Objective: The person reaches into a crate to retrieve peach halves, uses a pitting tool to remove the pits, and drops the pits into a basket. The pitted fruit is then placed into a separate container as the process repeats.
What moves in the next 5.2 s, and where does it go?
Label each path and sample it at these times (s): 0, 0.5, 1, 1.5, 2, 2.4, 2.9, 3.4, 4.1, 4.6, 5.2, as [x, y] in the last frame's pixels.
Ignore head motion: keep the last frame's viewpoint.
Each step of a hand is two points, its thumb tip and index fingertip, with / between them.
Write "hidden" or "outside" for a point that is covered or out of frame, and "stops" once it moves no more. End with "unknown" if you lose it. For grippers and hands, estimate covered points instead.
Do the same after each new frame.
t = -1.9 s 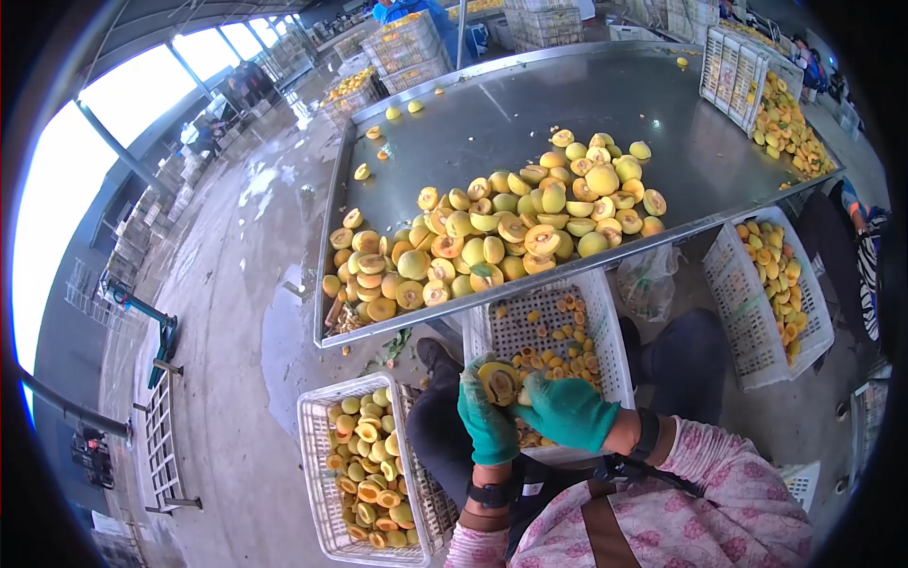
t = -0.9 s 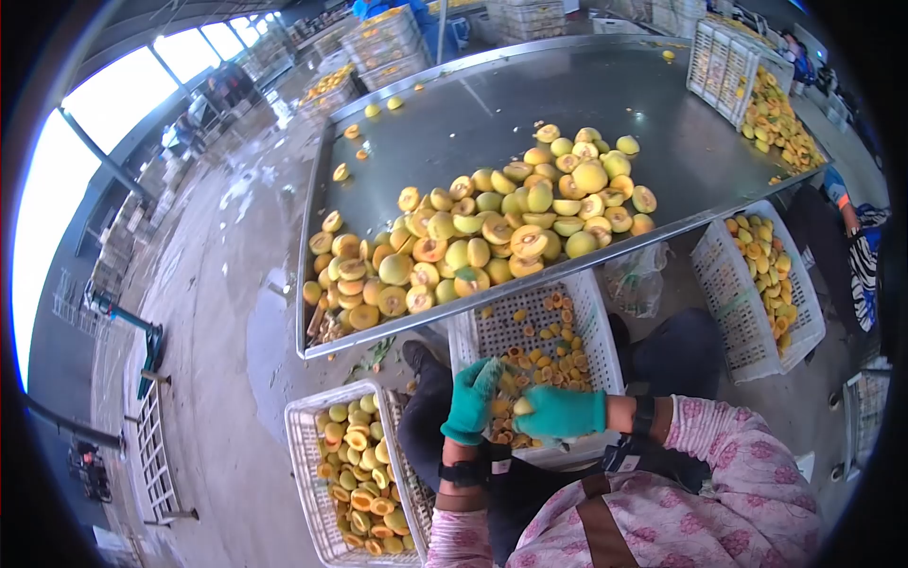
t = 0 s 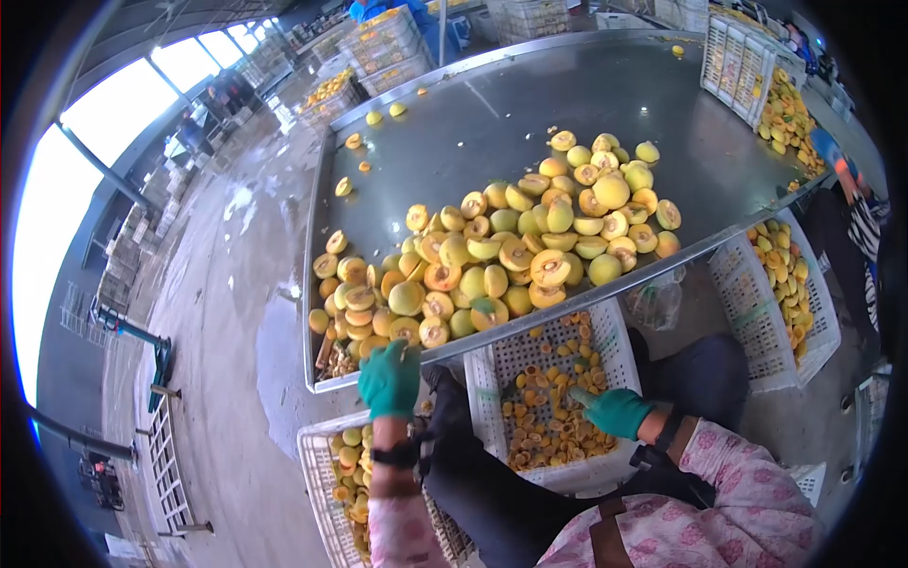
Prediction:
metal pitting tool with pale handle: [576, 396] [594, 414] [540, 450] [535, 464] [551, 471] [603, 419] [587, 418] [545, 440] [540, 451] [555, 458] [596, 414]
yellow peach half: [434, 332] [428, 327] [516, 452] [524, 456] [540, 452] hidden hidden hidden hidden hidden hidden
yellow peach half: [404, 331] [404, 331] [404, 331] [404, 331] [404, 331] [404, 331] [451, 373] [510, 423] [517, 438] [542, 436] hidden
left hand: [415, 358]/[401, 349] [439, 329]/[420, 314] [470, 444]/[506, 414] [497, 441]/[520, 429] [536, 434]/[541, 423] [372, 448]/[360, 445] [428, 325]/[405, 324] [464, 408]/[507, 394] [489, 431]/[511, 419] [521, 422]/[537, 416] [364, 448]/[353, 439]
right hand: [586, 420]/[573, 389] [587, 433]/[589, 411] [541, 471]/[554, 457] [535, 482]/[545, 473] [562, 476]/[559, 493] [599, 433]/[592, 407] [594, 432]/[586, 412] [553, 459]/[562, 446] [537, 474]/[548, 472] [551, 474]/[564, 483] [590, 425]/[593, 409]

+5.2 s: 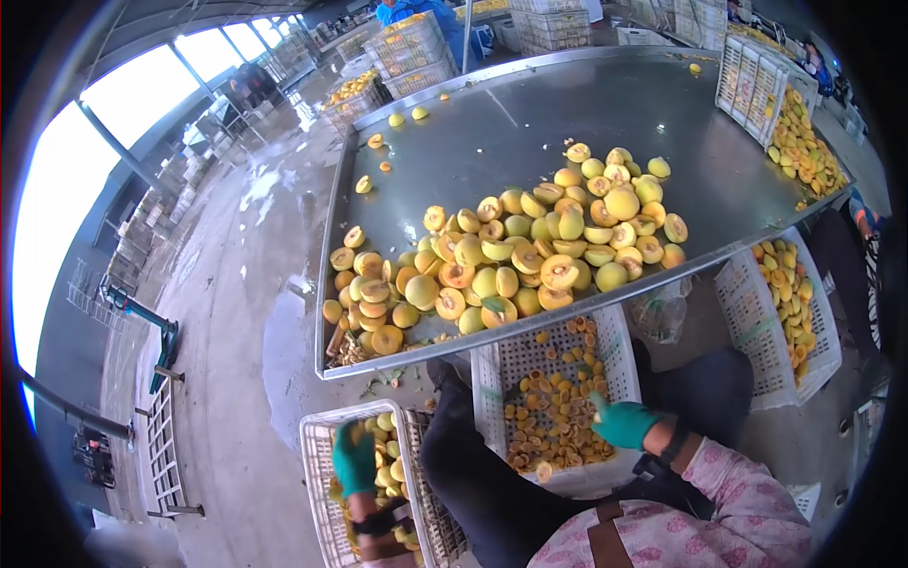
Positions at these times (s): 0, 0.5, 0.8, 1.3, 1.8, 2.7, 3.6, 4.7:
metal pitting tool with pale handle: [596, 416] [596, 412] [576, 401] [537, 448] [535, 447] [558, 434] [556, 444] [687, 192]
yellow-green peach half: [421, 291] [423, 287] [443, 386] [510, 443] [523, 433] [541, 415] [540, 421] hidden
pile of peach halves: [512, 253] [512, 253] [512, 253] [512, 253] [512, 253] [512, 253] [512, 253] [539, 237]
left hand: [369, 434]/[358, 426] [437, 293]/[418, 276] [404, 375]/[444, 362] [477, 436]/[502, 416] [498, 425]/[509, 412] [524, 409]/[527, 398] [529, 414]/[531, 405] [499, 204]/[481, 185]
right hand: [589, 426]/[593, 412] [590, 434]/[592, 414] [576, 428]/[584, 412] [531, 470]/[548, 448] [532, 464]/[543, 469] [556, 452]/[560, 445] [573, 453]/[553, 464] [685, 202]/[686, 186]

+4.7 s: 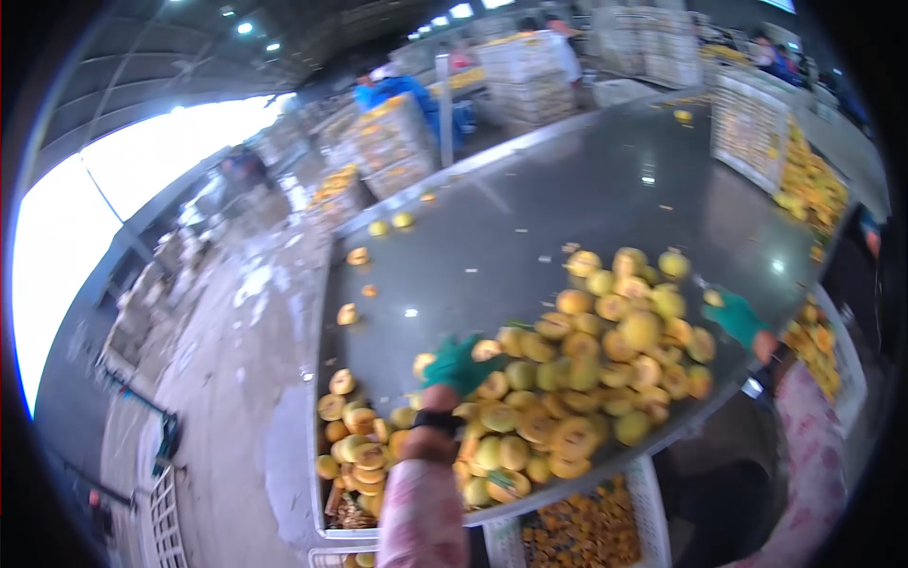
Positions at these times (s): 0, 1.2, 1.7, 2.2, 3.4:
metal pitting tool with pale handle: [709, 297] [696, 480] outside outside outside
pile of peach halves: [546, 381] [487, 416] stops
left hand: [498, 362]/[475, 335] [567, 461]/[558, 447] outside/[584, 567] outside outside
right hand: [709, 310]/[708, 288] [704, 498]/[705, 466] outside outside outside

